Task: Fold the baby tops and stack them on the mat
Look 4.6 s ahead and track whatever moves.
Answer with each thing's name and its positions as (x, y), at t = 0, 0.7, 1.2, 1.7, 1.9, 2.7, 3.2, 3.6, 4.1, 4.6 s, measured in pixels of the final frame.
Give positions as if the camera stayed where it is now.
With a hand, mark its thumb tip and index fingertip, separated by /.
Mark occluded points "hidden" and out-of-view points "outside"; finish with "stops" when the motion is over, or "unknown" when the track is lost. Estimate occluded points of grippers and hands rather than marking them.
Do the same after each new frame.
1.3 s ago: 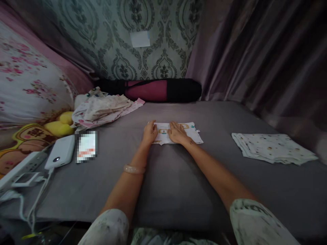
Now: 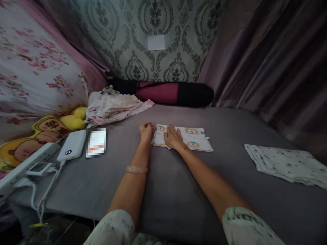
left hand: (150, 125)/(152, 124) (149, 125)/(151, 123) (148, 125)/(151, 123) (148, 125)/(151, 123) (150, 125)/(153, 123) (157, 126)/(161, 125) (162, 127)/(165, 127) (164, 129)/(168, 128) (166, 130)/(169, 129) (167, 131)/(169, 129)
right hand: (165, 133)/(167, 127) (158, 132)/(160, 127) (153, 131)/(156, 125) (153, 131)/(156, 126) (160, 130)/(162, 124) (171, 131)/(172, 125) (175, 134)/(176, 128) (182, 133)/(183, 127) (185, 136)/(185, 130) (194, 134)/(194, 129)

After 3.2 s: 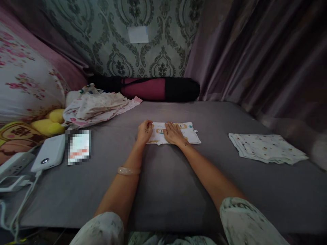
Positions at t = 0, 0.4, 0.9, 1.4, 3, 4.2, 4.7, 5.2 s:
white baby top with orange lion print: (171, 133) (171, 133) (171, 133) (171, 133) (169, 134) (264, 140) (284, 144) (270, 145)
left hand: (150, 124)/(154, 124) (153, 126)/(157, 125) (155, 127)/(158, 126) (156, 128)/(158, 125) (148, 130)/(144, 133) unknown
right hand: (164, 130)/(165, 124) (171, 128)/(172, 122) (174, 131)/(175, 125) (182, 128)/(183, 124) (189, 132)/(190, 132) (300, 137)/(301, 135) (311, 135)/(312, 132) (301, 142)/(302, 141)

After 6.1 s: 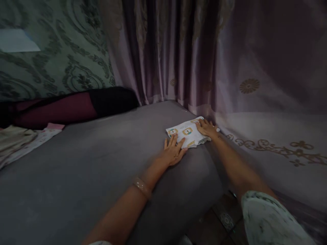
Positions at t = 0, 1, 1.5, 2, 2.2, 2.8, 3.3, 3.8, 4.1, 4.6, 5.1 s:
pale pink long-sleeved baby top: (13, 138) (13, 138) outside (22, 133) (61, 131) (105, 140) (109, 132) (119, 142) (117, 148) (90, 110) (101, 125)
left hand: (186, 148)/(184, 139) (43, 174)/(52, 168) outside outside outside outside/(20, 137) (36, 160)/(35, 158) outside outside outside outside

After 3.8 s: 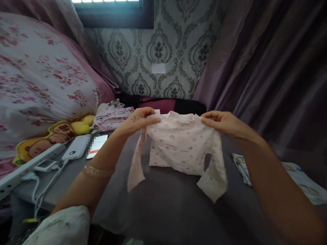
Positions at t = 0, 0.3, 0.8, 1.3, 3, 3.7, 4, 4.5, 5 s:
pale pink long-sleeved baby top: (180, 143) (176, 147) (176, 113) (176, 125) (171, 170) (170, 153) stops
left hand: (161, 120)/(158, 119) (157, 126)/(154, 128) (160, 93)/(157, 94) (165, 99)/(162, 97) unknown
right hand: (201, 121)/(201, 121) (199, 130)/(199, 131) (212, 102)/(209, 104) (206, 102)/(206, 107) (189, 141)/(192, 144) (186, 134)/(188, 135) (185, 130)/(188, 131) (180, 129)/(180, 129) (188, 127)/(186, 126)

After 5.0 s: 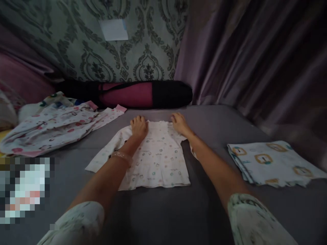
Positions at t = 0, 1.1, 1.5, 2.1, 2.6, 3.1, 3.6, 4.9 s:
left hand: (148, 122)/(145, 119) (180, 132)/(181, 128) (183, 135)/(181, 128) (180, 137)/(181, 128) (184, 136)/(180, 127) (153, 154)/(154, 148) (98, 151)/(100, 148) (84, 138)/(84, 134)
right hand: (173, 119)/(171, 117) (213, 136)/(216, 137) (218, 139)/(219, 140) (178, 131)/(180, 126) (204, 136)/(204, 131) (161, 132)/(163, 124) (157, 129)/(161, 122) (128, 135)/(133, 126)

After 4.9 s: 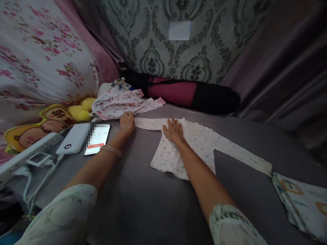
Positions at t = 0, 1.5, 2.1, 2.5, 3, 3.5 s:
left hand: (133, 118)/(133, 114) (142, 123)/(140, 118) (156, 156)/(150, 158) (157, 162)/(149, 165) (153, 162)/(145, 162) (174, 147)/(179, 142)
right hand: (164, 126)/(169, 120) (181, 123)/(181, 118) (216, 172)/(218, 180) (209, 183)/(216, 195) (217, 187)/(222, 198) (188, 155)/(188, 149)

